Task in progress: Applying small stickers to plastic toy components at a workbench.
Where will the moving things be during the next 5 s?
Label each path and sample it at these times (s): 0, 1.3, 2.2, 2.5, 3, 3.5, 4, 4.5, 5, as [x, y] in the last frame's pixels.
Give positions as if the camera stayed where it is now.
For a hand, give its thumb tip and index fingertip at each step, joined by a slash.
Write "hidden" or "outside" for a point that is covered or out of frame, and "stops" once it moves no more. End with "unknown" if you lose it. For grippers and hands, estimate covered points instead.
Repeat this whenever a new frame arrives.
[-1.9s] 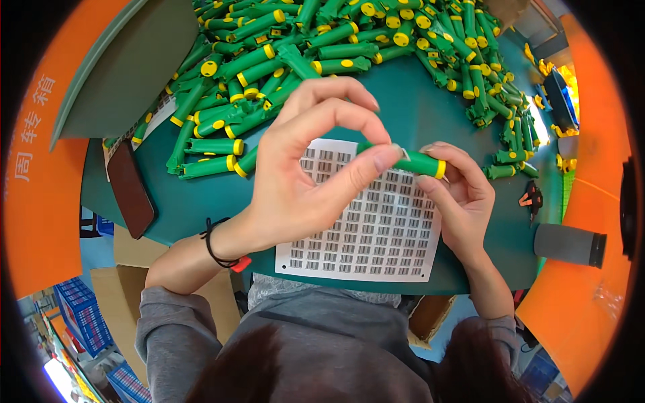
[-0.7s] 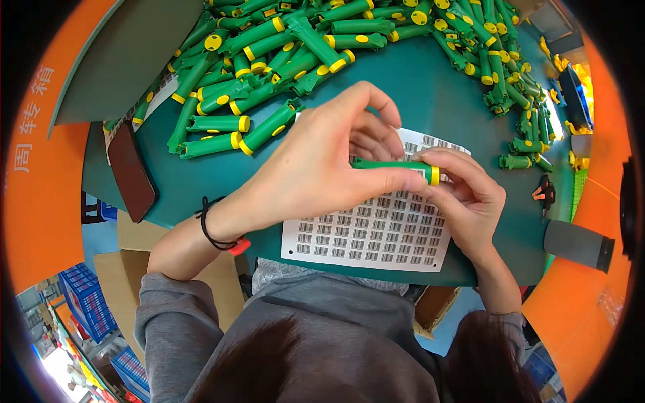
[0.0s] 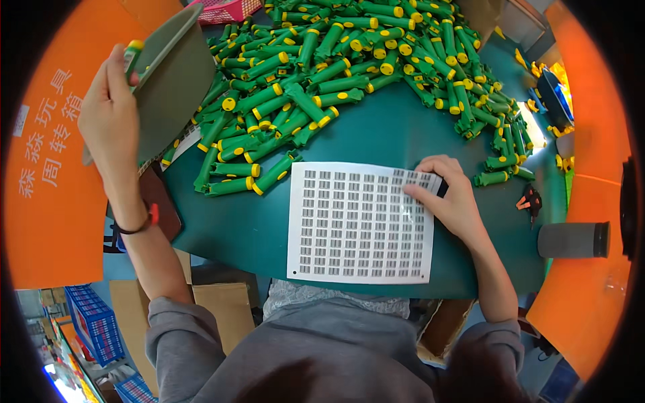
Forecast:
white barcode sticker sheet: [363, 222] [364, 229] [319, 256] [319, 256] [319, 256] [319, 256] [319, 256] [343, 235] [359, 232]
green toy tube with yellow cap: [491, 178] [491, 178] [428, 181] [395, 190] [389, 196] [386, 203] [345, 146] hidden hidden
small barcode sticker: hidden [398, 179] [411, 191] [409, 191] [407, 199] hidden hidden hidden hidden
left hand: [107, 59]/[123, 53] [381, 182]/[382, 173] [393, 185]/[390, 176] [395, 189]/[391, 181] [388, 195]/[388, 188] [397, 202]/[391, 187] [349, 139]/[348, 152] [365, 180]/[376, 157] [386, 193]/[396, 174]
right hand: [413, 190]/[422, 172] [409, 188]/[405, 183] [445, 197]/[445, 169] [416, 207]/[418, 176] [409, 214]/[412, 181] [410, 220]/[409, 188] [389, 203]/[392, 162] [419, 183]/[416, 179] [427, 184]/[423, 183]

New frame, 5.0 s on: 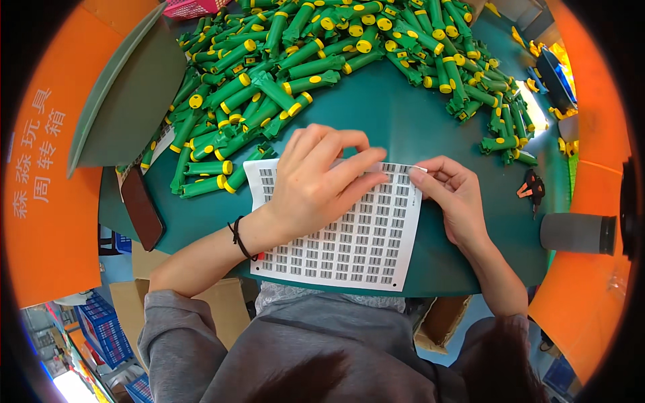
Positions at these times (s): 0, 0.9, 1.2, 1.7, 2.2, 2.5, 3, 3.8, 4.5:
green toy tube with yellow cap: hidden hidden hidden hidden hidden [430, 131] [385, 172] [365, 192] [368, 191]
small barcode sticker: hidden hidden [395, 164] [391, 166] [384, 151] [365, 88] [386, 164] [382, 192] [385, 191]
left hand: [368, 184]/[377, 164] [376, 182]/[375, 172] [376, 171]/[381, 155] [375, 166]/[373, 159] [367, 153]/[362, 146] [367, 170]/[344, 102] [361, 170]/[356, 156] [367, 191]/[361, 186] [382, 181]/[378, 195]
right hand: [416, 172]/[411, 171] [409, 171]/[407, 167] [417, 168]/[413, 166] [416, 173]/[413, 171] [447, 77]/[467, 70] [426, 142]/[425, 115] [409, 190]/[410, 153] [395, 206]/[390, 174] [394, 207]/[388, 170]

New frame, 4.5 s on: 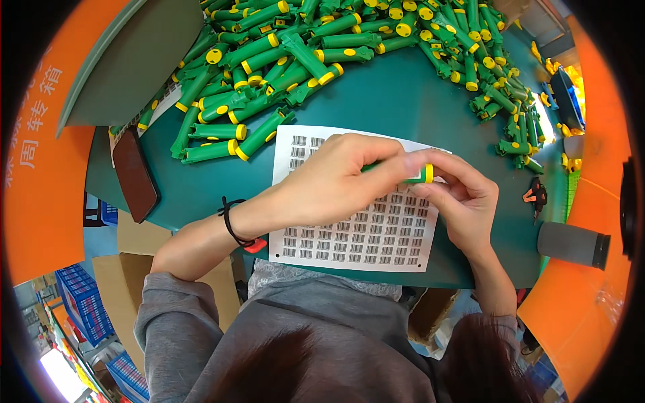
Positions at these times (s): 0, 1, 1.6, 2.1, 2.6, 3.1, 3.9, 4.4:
white barcode sticker sheet: [358, 212] [359, 198] [361, 210] [363, 207] [362, 203] [359, 200] [362, 212] [362, 212]
green toy tube with yellow cap: hidden hidden hidden hidden hidden hidden [427, 156] [414, 162]
small barcode sticker: hidden hidden hidden hidden [425, 137] [416, 123] [452, 108] [437, 165]
right hand: [420, 193]/[419, 155] [424, 157]/[424, 147] [440, 153]/[421, 135] [430, 150]/[415, 129] [435, 147]/[420, 128] [432, 149]/[426, 130] [455, 168]/[443, 139] [430, 186]/[439, 150]

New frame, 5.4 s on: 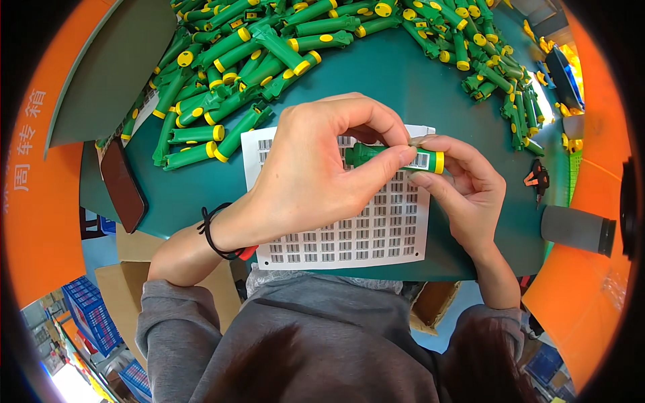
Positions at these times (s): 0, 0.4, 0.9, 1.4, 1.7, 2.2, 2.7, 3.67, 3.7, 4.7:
white barcode sticker sheet: [341, 217] [341, 217] [341, 217] [342, 193] [344, 196] [359, 209] [379, 212] [378, 228] [377, 226] [381, 238]
green toy tube with yellow cap: [395, 158] [401, 157] [406, 146] outside hidden hidden hidden hidden hidden hidden
left hand: [402, 157]/[397, 145] [413, 150]/[404, 144] [418, 126]/[407, 164] [130, 15]/[161, 1] [144, 89]/[132, 69] [290, 177]/[279, 138] [305, 185]/[299, 133] [308, 187]/[318, 153] [308, 187]/[316, 156] [338, 177]/[336, 157]

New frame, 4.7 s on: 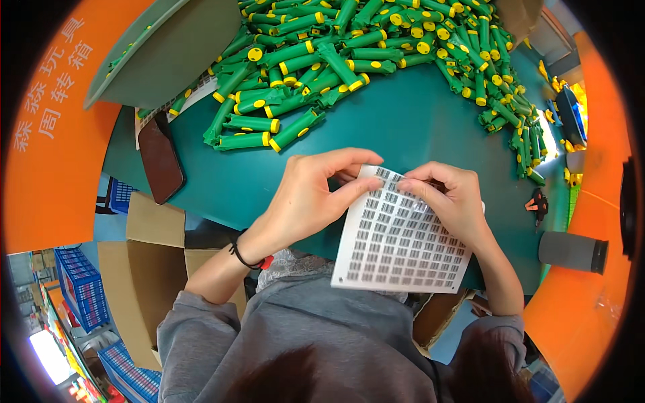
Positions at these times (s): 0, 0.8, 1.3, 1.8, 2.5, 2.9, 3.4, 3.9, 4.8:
white barcode sticker sheet: [405, 234] [405, 225] [406, 223] [402, 212] stops
green toy tube with yellow cap: [340, 65] [340, 65] [340, 65] [340, 65] [395, 168] [398, 169] [397, 172] [398, 172] hidden
small barcode sticker: hidden hidden hidden [337, 109] [405, 168] [421, 175] [416, 178] [415, 174] hidden
left hand: [375, 179]/[374, 163] [381, 173]/[379, 157] [357, 175]/[366, 162] [323, 113]/[315, 105] [391, 163]/[386, 158] [410, 173]/[402, 166] [397, 172]/[393, 164] [407, 170]/[403, 151] [288, 77]/[294, 55]
right hand: [407, 184]/[404, 178] [408, 175]/[407, 168] [400, 167]/[400, 161] [349, 89]/[365, 69] [411, 189]/[413, 155] [417, 195]/[417, 160] [416, 196]/[414, 161] [416, 196]/[418, 162] [403, 163]/[407, 155]

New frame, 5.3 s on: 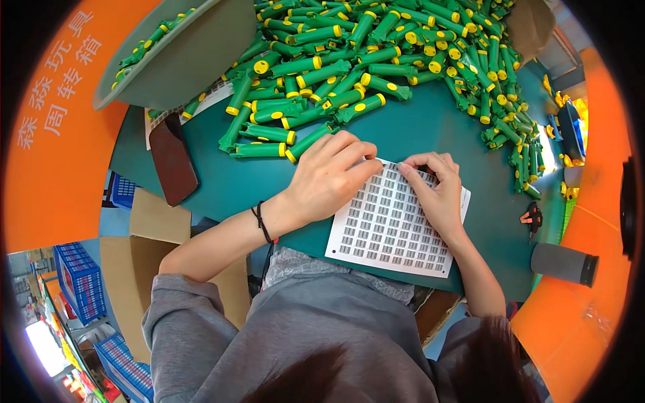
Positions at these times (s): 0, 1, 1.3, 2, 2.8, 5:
white barcode sticker sheet: [395, 220] [400, 195] stops
green toy tube without cap: [392, 70] [392, 70] [385, 70] [424, 122] [414, 137] [453, 111]
green toy tube with yellow cap: [386, 87] [386, 87] [386, 87] [386, 87] [386, 87] [398, 162]
small barcode sticker: hidden [374, 155] [376, 156] [367, 131] [380, 121] [420, 158]
left hand: [367, 175]/[373, 164] [366, 161]/[365, 149] [365, 159]/[364, 147] [352, 133]/[348, 125] [368, 122]/[366, 113] [406, 157]/[402, 151]
right hand: [404, 170]/[407, 169] [404, 104]/[404, 89] [396, 76]/[390, 56] [439, 135]/[437, 115] [423, 157]/[429, 131] [412, 181]/[417, 150]

